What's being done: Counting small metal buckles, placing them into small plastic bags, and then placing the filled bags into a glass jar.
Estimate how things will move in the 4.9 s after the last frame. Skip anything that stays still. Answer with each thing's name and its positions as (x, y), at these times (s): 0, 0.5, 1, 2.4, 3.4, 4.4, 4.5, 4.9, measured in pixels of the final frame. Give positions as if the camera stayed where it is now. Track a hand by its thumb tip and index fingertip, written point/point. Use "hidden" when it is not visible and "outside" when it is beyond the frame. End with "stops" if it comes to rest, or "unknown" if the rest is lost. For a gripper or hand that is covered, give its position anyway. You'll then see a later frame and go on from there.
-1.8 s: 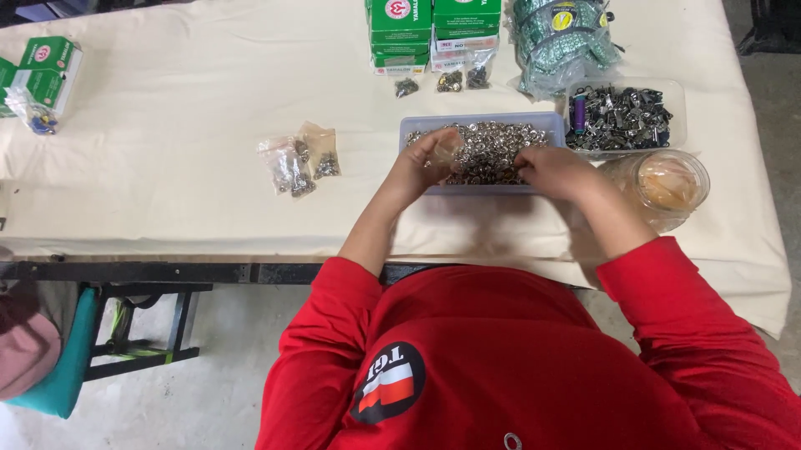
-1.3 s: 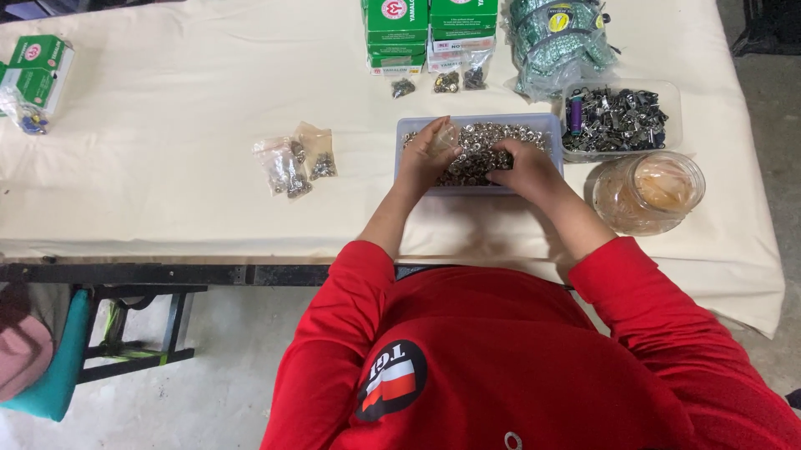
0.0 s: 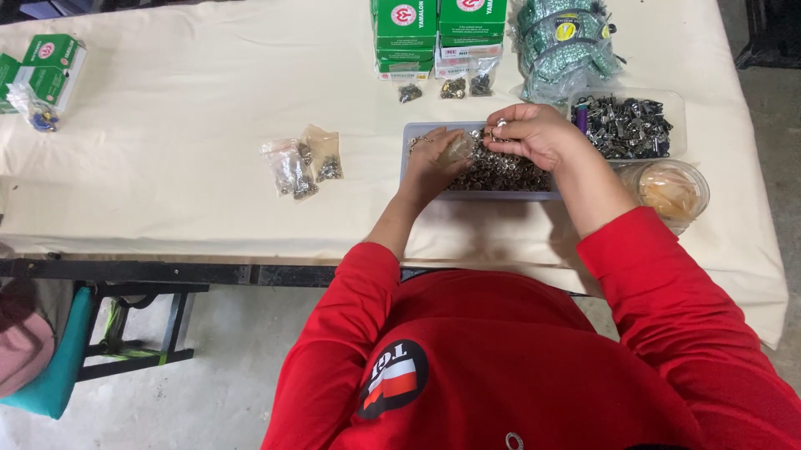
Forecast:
handful of small metal buckles: (496, 130) (478, 129) (484, 126) (483, 137) (480, 135) (473, 134) (479, 136) (481, 131)
right hand: (495, 132)/(491, 119) (472, 136)/(469, 122) (481, 127)/(475, 116) (479, 129)/(475, 122) (481, 139)/(472, 125) (478, 134)/(468, 125) (481, 131)/(474, 122) (484, 137)/(475, 122)

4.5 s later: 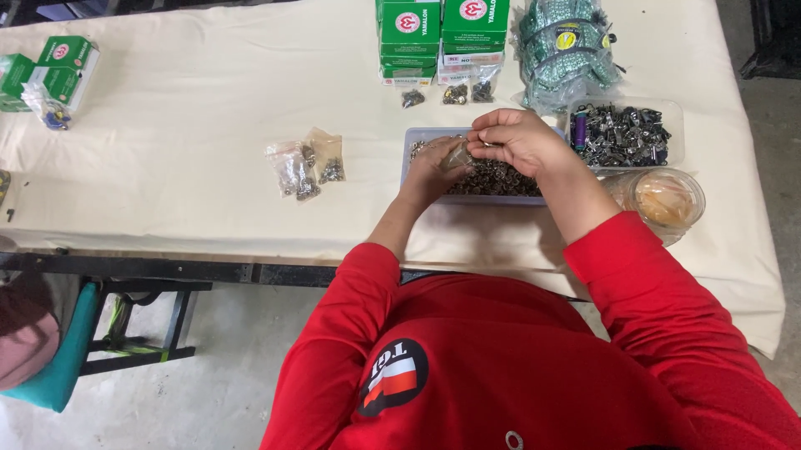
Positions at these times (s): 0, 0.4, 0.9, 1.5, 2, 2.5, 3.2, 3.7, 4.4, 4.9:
handful of small metal buckles: (479, 141) (482, 137) (480, 137) (477, 141) (478, 137) (474, 130) (471, 143) (492, 128) (466, 138) (480, 132)
right hand: (481, 137)/(474, 127) (485, 142)/(476, 128) (480, 143)/(473, 131) (475, 148)/(467, 134) (477, 141)/(470, 129) (476, 133)/(469, 119) (472, 147)/(458, 134) (494, 135)/(483, 113) (466, 136)/(466, 129) (485, 131)/(474, 116)

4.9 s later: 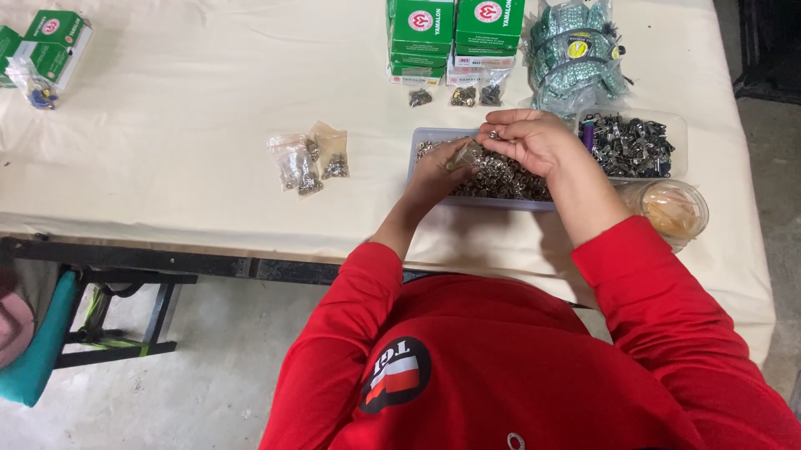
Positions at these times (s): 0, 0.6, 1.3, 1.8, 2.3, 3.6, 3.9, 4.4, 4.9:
handful of small metal buckles: (493, 135) (483, 143) (475, 138) hidden hidden hidden hidden hidden hidden
handful of small metal buckles: hidden hidden hidden hidden (501, 153) (482, 142) (487, 139) (480, 142) (490, 137)
right hand: (499, 134)/(488, 119) (486, 141)/(475, 130) (489, 136)/(472, 125) (506, 152)/(493, 144) (502, 156)/(498, 148) (482, 142)/(476, 133) (487, 135)/(481, 125) (480, 147)/(474, 134) (487, 139)/(482, 126)

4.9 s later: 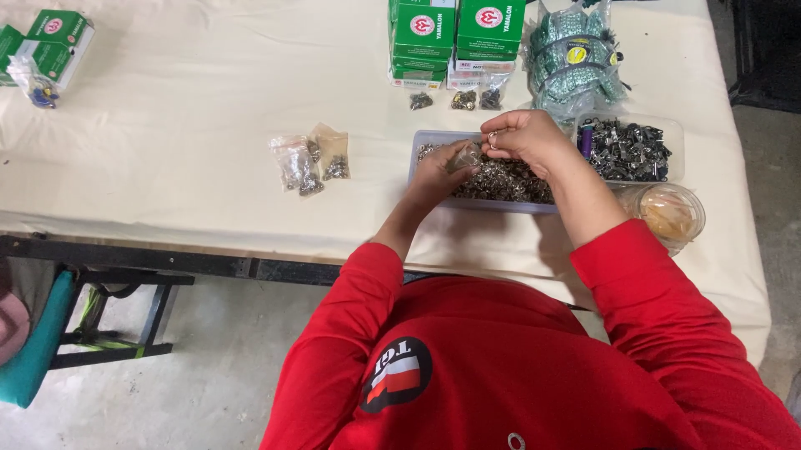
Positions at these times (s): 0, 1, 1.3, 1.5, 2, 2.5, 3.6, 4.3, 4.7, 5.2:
small clear plastic bag: (466, 156) (467, 156) (466, 156) (465, 155) (463, 158) (463, 158) (482, 155) (477, 171) (449, 205) (321, 161)
handful of small metal buckles: (492, 139) (478, 140) (477, 140) (487, 138) (475, 144) hidden hidden hidden hidden hidden
left hand: (484, 170)/(476, 140) (482, 169)/(476, 141) (482, 170)/(476, 141) (484, 168)/(477, 140) (478, 168)/(472, 141) (483, 170)/(474, 143) (483, 175)/(486, 135) (477, 208)/(477, 193) (447, 234)/(443, 217) (322, 185)/(319, 174)
right hand: (489, 141)/(484, 128) (482, 139)/(477, 132) (484, 139)/(473, 131) (490, 136)/(482, 126) (486, 142)/(471, 135) (482, 114)/(449, 115) (485, 142)/(480, 143) (481, 167)/(487, 170) (471, 215)/(461, 178) (662, 209)/(659, 187)

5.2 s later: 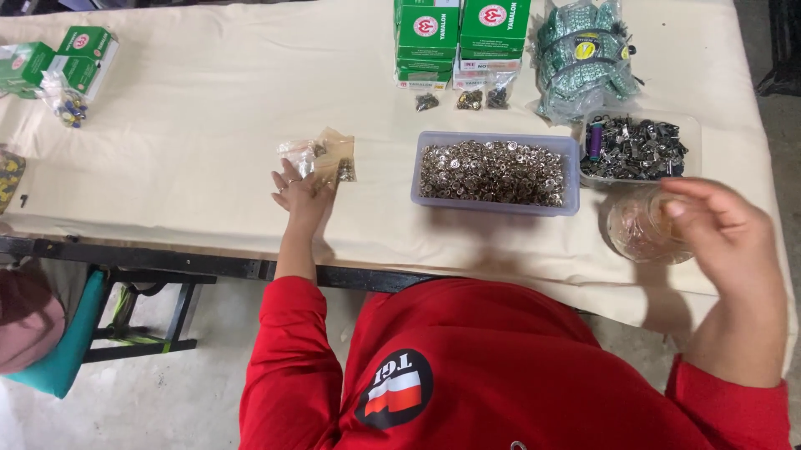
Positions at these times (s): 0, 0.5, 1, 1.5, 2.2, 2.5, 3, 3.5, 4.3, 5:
small clear plastic bag: hidden (674, 217) (713, 227) (526, 175) (489, 198) (491, 210) (489, 237) (466, 258) (445, 150) (459, 163)
left hand: (328, 187)/(326, 177) (324, 185)/(283, 160) (403, 173)/(406, 157) (508, 209)/(518, 171) (501, 192)/(506, 189) (499, 207)/(508, 193) (491, 218)/(509, 215) (486, 257)/(502, 242) (460, 158)/(446, 132) (477, 180)/(468, 145)
right hand: (672, 209)/(669, 186) (672, 209)/(679, 210) (741, 212)/(739, 220) (552, 198)/(548, 190) (518, 203)/(515, 190) (497, 215)/(492, 203) (493, 242)/(485, 238) (491, 256)/(481, 260) (480, 173)/(476, 166) (519, 166)/(514, 152)

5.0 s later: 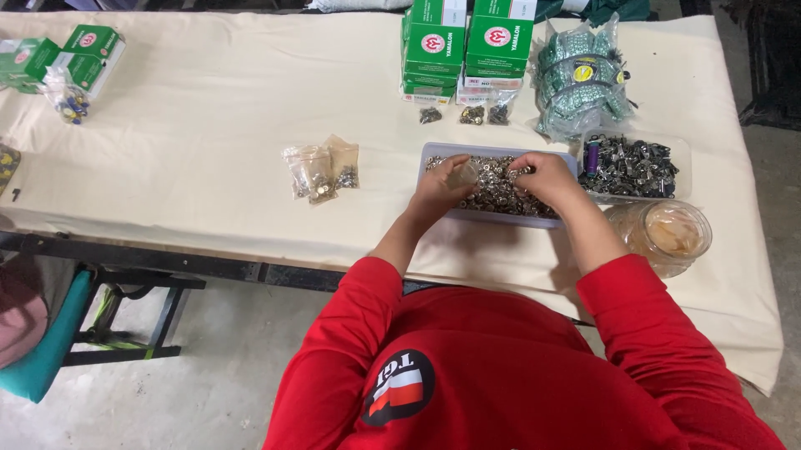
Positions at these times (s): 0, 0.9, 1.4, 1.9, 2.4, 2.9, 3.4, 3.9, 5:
handful of small metal buckles: (517, 174) (519, 179) (508, 163) (494, 156) (489, 156) (488, 158) (500, 152) (489, 155) (494, 156)
right hand: (518, 180)/(513, 167) (519, 172)/(515, 160) (506, 161)/(501, 148) (491, 158)/(484, 146) (488, 157)/(481, 146) (487, 161)/(479, 152) (501, 154)/(495, 139) (485, 162)/(476, 150) (492, 160)/(485, 146)

